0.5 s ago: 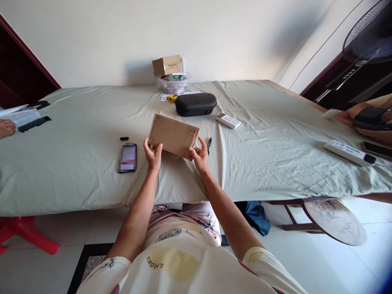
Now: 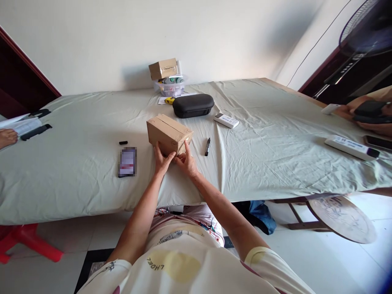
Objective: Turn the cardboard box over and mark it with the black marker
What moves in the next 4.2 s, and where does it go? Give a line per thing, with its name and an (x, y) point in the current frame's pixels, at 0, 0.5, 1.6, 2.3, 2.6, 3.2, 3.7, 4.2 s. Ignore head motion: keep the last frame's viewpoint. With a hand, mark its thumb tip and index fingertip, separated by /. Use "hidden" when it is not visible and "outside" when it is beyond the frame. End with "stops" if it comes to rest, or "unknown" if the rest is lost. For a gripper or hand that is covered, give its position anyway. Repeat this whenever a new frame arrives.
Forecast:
right hand: (174, 157)/(183, 140) (173, 148)/(178, 133) (182, 146)/(186, 143) (181, 148)/(183, 142) (177, 152)/(184, 144) (180, 150)/(179, 148) (180, 150)/(188, 138) (184, 145)/(184, 143)

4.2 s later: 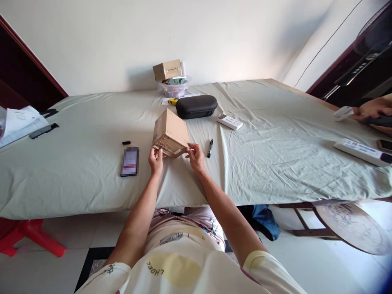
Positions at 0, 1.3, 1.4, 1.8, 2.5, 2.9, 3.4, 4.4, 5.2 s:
brown cardboard box with pen markings: (171, 133) (169, 133) (170, 133) (178, 132) (179, 132) (178, 134) (182, 132) (196, 136) (185, 139)
left hand: (161, 147)/(158, 144) (164, 149)/(160, 147) (164, 149)/(160, 147) (167, 150)/(161, 142) (169, 151)/(159, 141) (169, 150)/(157, 140) (169, 151)/(164, 143) (175, 152)/(173, 150) (180, 150)/(174, 144)
right hand: (186, 146)/(186, 144) (182, 152)/(183, 156) (181, 152)/(183, 156) (178, 154)/(181, 157) (177, 153)/(177, 156) (175, 155)/(174, 158) (177, 153)/(177, 155) (201, 143)/(204, 137) (191, 147)/(196, 142)

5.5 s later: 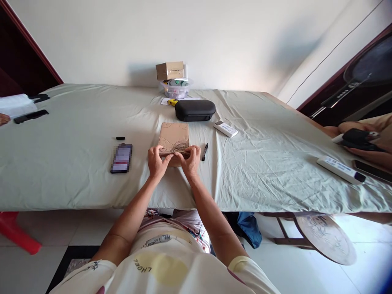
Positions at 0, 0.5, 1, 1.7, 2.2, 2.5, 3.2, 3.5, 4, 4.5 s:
brown cardboard box with pen markings: (174, 141) (171, 142) (171, 142) (171, 134) (176, 134) (176, 134) (175, 133) (175, 133) (174, 133) (173, 130)
black marker: (205, 152) (205, 152) (205, 152) (205, 152) (205, 152) (205, 152) (205, 152) (205, 152) (198, 150) (196, 156)
left hand: (171, 153)/(162, 148) (160, 151)/(154, 143) (160, 152)/(156, 145) (160, 153)/(156, 147) (163, 154)/(158, 147) (162, 154)/(158, 147) (163, 153)/(156, 145) stops
right hand: (176, 151)/(184, 151) (180, 152)/(179, 151) (176, 153)/(181, 144) (185, 150)/(187, 142) (181, 150)/(187, 143) (180, 149)/(186, 142) (181, 149)/(184, 144) (196, 148)/(195, 146) (196, 154)/(194, 153) (194, 157)/(191, 154)

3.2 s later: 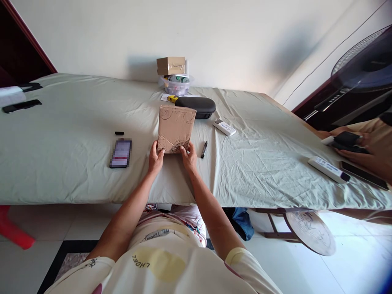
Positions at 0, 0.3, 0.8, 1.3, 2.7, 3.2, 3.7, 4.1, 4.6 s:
black marker: (204, 149) (204, 149) (199, 147) (197, 152) (194, 150) (208, 148) (202, 148) stops
left hand: (163, 149)/(156, 141) (163, 149)/(156, 141) (162, 148)/(157, 141) (161, 147)/(156, 140) (163, 147)/(159, 142) (163, 150)/(158, 143) (158, 150)/(157, 145) (149, 150)/(146, 144) (128, 158)/(111, 158)
right hand: (181, 146)/(184, 141) (196, 145)/(195, 143) (196, 151)/(193, 151) (194, 154)/(191, 151) (192, 147)/(191, 148) (206, 146)/(207, 139) (196, 153)/(197, 148) (192, 154)/(187, 147) (189, 149)/(186, 146)

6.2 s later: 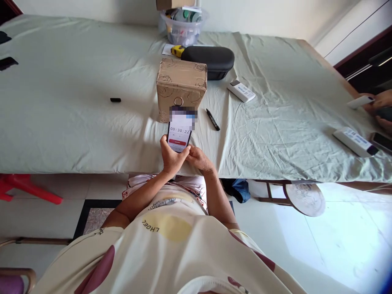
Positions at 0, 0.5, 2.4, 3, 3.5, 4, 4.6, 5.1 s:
brown cardboard box with pen markings: (182, 87) (182, 87) (182, 87) (182, 87) (180, 89) (179, 99) (188, 100) (185, 105)
smartphone with lit screen: (180, 131) (140, 123) (127, 128) stops
left hand: (187, 146)/(169, 135) (147, 139)/(129, 130) unknown
right hand: (178, 153)/(175, 147) (179, 154)/(174, 146) (210, 114)/(207, 115) (203, 117)/(201, 116) (188, 123)/(191, 120) (183, 122)/(185, 117) (187, 117)/(185, 117) (215, 111)/(213, 110)

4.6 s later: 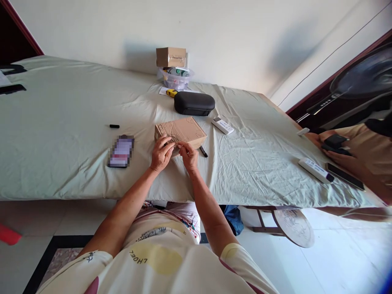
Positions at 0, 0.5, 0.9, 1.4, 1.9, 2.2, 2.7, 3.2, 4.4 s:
brown cardboard box with pen markings: (180, 134) (177, 137) (175, 134) (173, 130) (178, 132) (178, 133) (174, 134) (173, 135) (176, 132)
left hand: (171, 147)/(175, 144) (160, 142)/(165, 141) (154, 120)/(157, 124) (152, 126)/(150, 130) (174, 144)/(154, 130) (177, 146)/(153, 132) (159, 141)/(148, 131) (151, 138)/(148, 132) (172, 148)/(149, 134)
right hand: (179, 145)/(177, 144) (202, 141)/(200, 139) (195, 142)/(192, 140) (192, 144)/(194, 144) (185, 145)/(202, 138) (181, 147)/(202, 137) (200, 146)/(198, 143) (192, 148)/(190, 146) (179, 148)/(197, 139)

